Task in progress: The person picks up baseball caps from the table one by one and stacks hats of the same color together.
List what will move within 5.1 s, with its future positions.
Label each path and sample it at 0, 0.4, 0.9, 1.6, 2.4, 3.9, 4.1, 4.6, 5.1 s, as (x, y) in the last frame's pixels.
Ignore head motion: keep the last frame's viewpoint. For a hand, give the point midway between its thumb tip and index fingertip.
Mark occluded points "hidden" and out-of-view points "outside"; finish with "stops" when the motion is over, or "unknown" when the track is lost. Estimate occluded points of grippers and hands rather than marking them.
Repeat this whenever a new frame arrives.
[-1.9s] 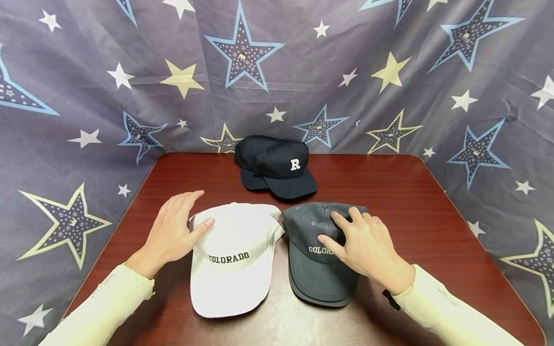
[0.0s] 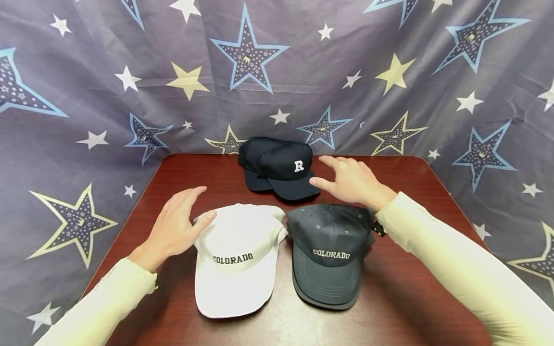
dark navy cap with white R: (289, 170) (289, 170) (289, 170) (291, 170) (296, 183) (376, 182) (388, 190) (408, 211) (417, 234)
right hand: (308, 169) (300, 162) (291, 156) (284, 158) (285, 170) (363, 167) (374, 174) (396, 193) (405, 214)

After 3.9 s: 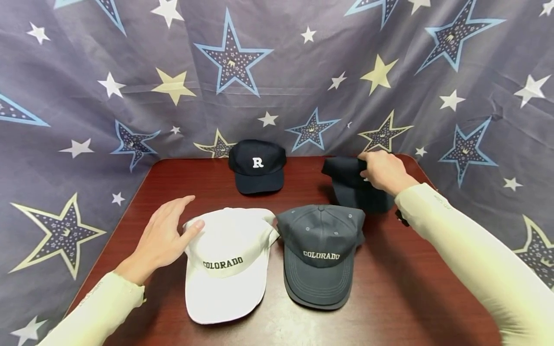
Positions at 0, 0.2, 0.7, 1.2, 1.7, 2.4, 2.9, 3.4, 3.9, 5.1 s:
dark navy cap with white R: (359, 183) (371, 190) (390, 210) (399, 233) (404, 252) (407, 258) (398, 252) stops
right hand: (351, 167) (361, 173) (382, 192) (391, 212) (393, 230) (388, 230) (340, 179) (288, 156) (258, 149) (245, 155)

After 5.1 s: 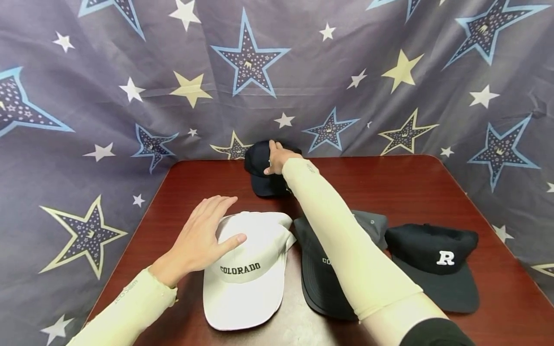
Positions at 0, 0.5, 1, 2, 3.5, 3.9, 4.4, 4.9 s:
dark navy cap with white R: (268, 169) (272, 183) (286, 178) (332, 160) (432, 204) (440, 227) (440, 249) (436, 252)
right hand: (261, 156) (267, 171) (282, 160) (323, 134) (422, 174) (429, 196) (430, 217) (428, 223)

